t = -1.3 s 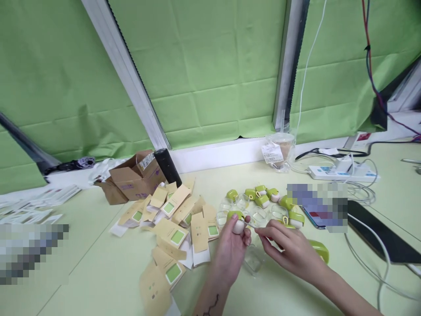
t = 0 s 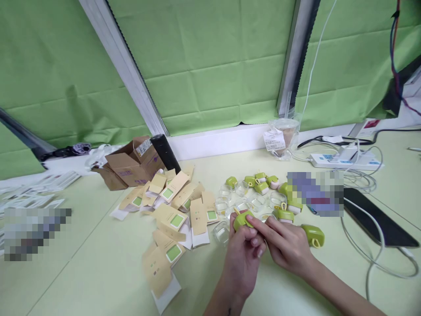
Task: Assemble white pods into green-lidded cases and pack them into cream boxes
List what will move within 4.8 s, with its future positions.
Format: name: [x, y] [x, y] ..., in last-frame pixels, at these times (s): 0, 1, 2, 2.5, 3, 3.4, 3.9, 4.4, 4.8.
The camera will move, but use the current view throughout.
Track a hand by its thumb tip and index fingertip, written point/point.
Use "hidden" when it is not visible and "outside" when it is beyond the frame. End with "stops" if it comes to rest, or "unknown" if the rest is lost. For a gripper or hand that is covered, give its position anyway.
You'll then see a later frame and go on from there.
red-handled screwdriver: hidden [276, 207] [269, 233] [271, 236] [274, 222] [273, 222] [337, 228] [326, 235] [273, 238]
green case shell: [242, 220] [255, 235] [255, 225] [254, 231] [228, 226] [249, 234] [251, 263] [199, 246] [199, 246]
green case shell: [313, 235] [313, 235] [313, 235] [313, 235] [313, 235] [313, 235] [313, 235] [305, 234] [242, 243]
clear plastic cover: [249, 242] [249, 242] [249, 242] [249, 242] [249, 242] [250, 255] [251, 271] [202, 254] [202, 254]
left hand: [256, 233]/[242, 221] [260, 243]/[256, 226] [258, 233]/[245, 215] [259, 242]/[248, 223] [236, 233]/[222, 218] [256, 245]/[250, 227] [253, 272]/[251, 250] [211, 256]/[193, 226] [258, 238]/[260, 223]
right hand: [267, 232]/[250, 216] [268, 207]/[262, 202] [256, 230]/[257, 241] [256, 239]/[265, 244] [261, 228]/[260, 229] [269, 225]/[258, 225] [325, 232]/[316, 223] [312, 245]/[308, 226] [260, 238]/[257, 234]

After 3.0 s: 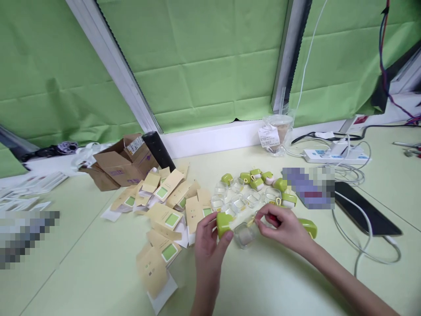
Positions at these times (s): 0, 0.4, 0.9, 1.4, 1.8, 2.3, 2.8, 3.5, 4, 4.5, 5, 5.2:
red-handled screwdriver: [270, 218] [269, 217] [330, 220] [320, 228] [269, 233] [249, 231] [249, 231] hidden hidden [261, 228] stops
green case shell: [224, 224] [245, 231] [248, 259] [196, 244] stops
green case shell: [308, 228] [308, 228] [308, 228] [302, 229] [244, 240] [228, 224] [226, 225] [226, 228] [223, 232] [221, 237] [224, 223] [223, 224]
white pod: hidden hidden hidden hidden hidden [233, 235] [236, 235] [242, 236] [240, 237] [239, 242] hidden hidden
clear plastic cover: [244, 238] [246, 250] [248, 266] [199, 252] [199, 252] hidden hidden hidden hidden hidden hidden hidden
left hand: [232, 230]/[219, 216] [252, 240]/[246, 223] [250, 267]/[248, 246] [208, 254]/[189, 225] [254, 234]/[256, 219] [220, 217]/[235, 221] [235, 223]/[236, 229] [242, 229]/[240, 241] [242, 236]/[240, 220] [251, 241]/[229, 215] [223, 232]/[228, 216] [226, 229]/[226, 216]
right hand: [257, 224]/[256, 225] [265, 220]/[254, 221] [318, 226]/[310, 216] [306, 238]/[302, 220] [256, 234]/[253, 230] [250, 233]/[250, 238] [250, 230]/[247, 232] [256, 231]/[239, 219] [257, 234]/[236, 222] [252, 234]/[242, 220] [249, 226]/[243, 220] [248, 227]/[241, 225]

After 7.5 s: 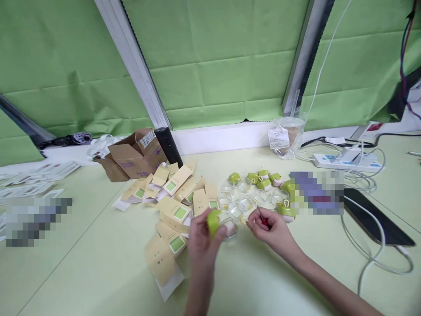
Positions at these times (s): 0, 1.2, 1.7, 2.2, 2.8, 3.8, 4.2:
red-handled screwdriver: [263, 220] hidden hidden [273, 226] [262, 241] hidden hidden
green case shell: [285, 209] [284, 209] [287, 210] [255, 231] [244, 233] [255, 234] [252, 237]
white pod: hidden hidden hidden [254, 240] [247, 242] [260, 243] [262, 248]
left hand: [226, 227]/[213, 213] [238, 235]/[240, 210] [285, 246]/[282, 225] [252, 221]/[259, 223] [248, 230]/[251, 237] [266, 238]/[263, 247] [261, 235]/[257, 234]
right hand: [245, 226]/[247, 230] [289, 215]/[287, 207] [292, 219]/[292, 206] [276, 237]/[266, 226] [270, 249]/[257, 239] [276, 243]/[261, 223] [274, 250]/[263, 228]

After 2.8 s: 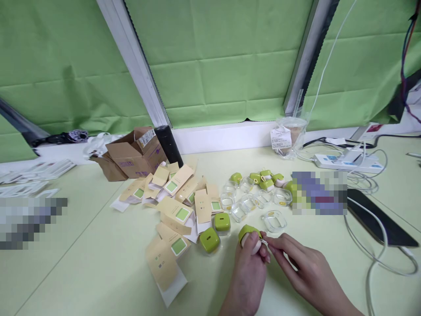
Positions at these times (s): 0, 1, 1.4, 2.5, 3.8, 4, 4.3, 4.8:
red-handled screwdriver: [268, 243] hidden hidden [275, 250] [286, 243] [288, 242] [291, 218] [289, 205]
green case shell: [249, 235] [262, 236] [259, 241] [263, 240] [265, 224] [258, 228] [261, 217] [275, 208]
white pod: [253, 244] [268, 245] [270, 250] [261, 250] [271, 234] [265, 240] [269, 230] hidden
left hand: [254, 232]/[256, 239] [274, 240]/[271, 250] [268, 237]/[263, 236] [256, 232]/[261, 242] [280, 233]/[269, 219] [277, 242]/[256, 219] [276, 227]/[257, 208] [283, 222]/[271, 201]
right hand: [277, 252]/[263, 240] [283, 245]/[267, 225] [281, 253]/[269, 229] [281, 256]/[266, 242] [286, 240]/[271, 218] [277, 242]/[266, 224] [282, 224]/[276, 223] [277, 213]/[278, 207]

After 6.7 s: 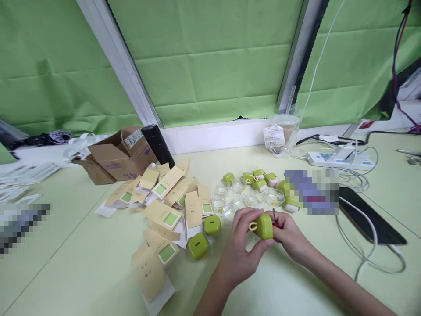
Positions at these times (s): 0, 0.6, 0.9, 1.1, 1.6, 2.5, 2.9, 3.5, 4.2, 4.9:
red-handled screwdriver: [275, 223] [278, 220] [275, 237] [282, 238] hidden hidden [303, 227] [271, 218] hidden hidden
green case shell: [264, 226] [245, 215] [253, 220] [262, 225] [257, 231] [258, 235] hidden hidden [236, 236] [236, 236]
green case shell: [291, 203] [291, 203] [291, 203] [291, 203] [292, 200] [292, 208] [277, 223] [275, 221] [271, 216] [261, 212]
white pod: [291, 208] [291, 208] [291, 208] [291, 208] hidden hidden [276, 231] [274, 229] [272, 226] [265, 227]
clear plastic cover: [266, 221] [266, 221] [266, 231] [266, 233] [262, 236] [260, 244] hidden hidden hidden hidden
left hand: [269, 241]/[264, 213] [250, 226]/[244, 204] [262, 231]/[258, 209] [272, 238]/[269, 215] [260, 247]/[260, 226] [259, 249]/[255, 216] [276, 245]/[246, 204] unknown
right hand: [257, 228]/[265, 232] [274, 221]/[272, 222] [276, 231]/[271, 235] [280, 236]/[272, 236] [289, 202]/[294, 195] [291, 214]/[292, 204] [282, 228]/[282, 224] [270, 220]/[272, 227] [285, 224]/[271, 204] [273, 218]/[258, 203]

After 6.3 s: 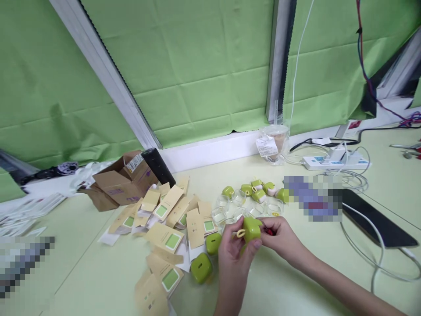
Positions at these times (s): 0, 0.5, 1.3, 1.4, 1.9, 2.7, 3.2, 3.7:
red-handled screwdriver: [268, 231] [269, 226] [246, 215] [257, 209] [288, 196] [294, 188] [266, 227] [258, 239]
green case shell: [251, 229] [231, 224] [218, 221] [225, 223] [229, 224] [217, 219] stops
green case shell: [282, 195] [282, 195] [282, 195] [282, 195] [282, 192] [278, 194] [240, 226] [238, 234]
left hand: [257, 238]/[244, 221] [233, 231]/[222, 218] [224, 227]/[222, 211] [230, 231]/[230, 215] [229, 233]/[232, 221] [249, 221]/[244, 207] [231, 221]/[238, 223] [240, 231]/[235, 223]
right hand: [248, 234]/[265, 242] [250, 228]/[261, 235] [243, 215]/[244, 223] [251, 209]/[252, 218] [279, 197]/[275, 200] [279, 193]/[277, 188] [256, 227]/[258, 237] [259, 242]/[256, 247]

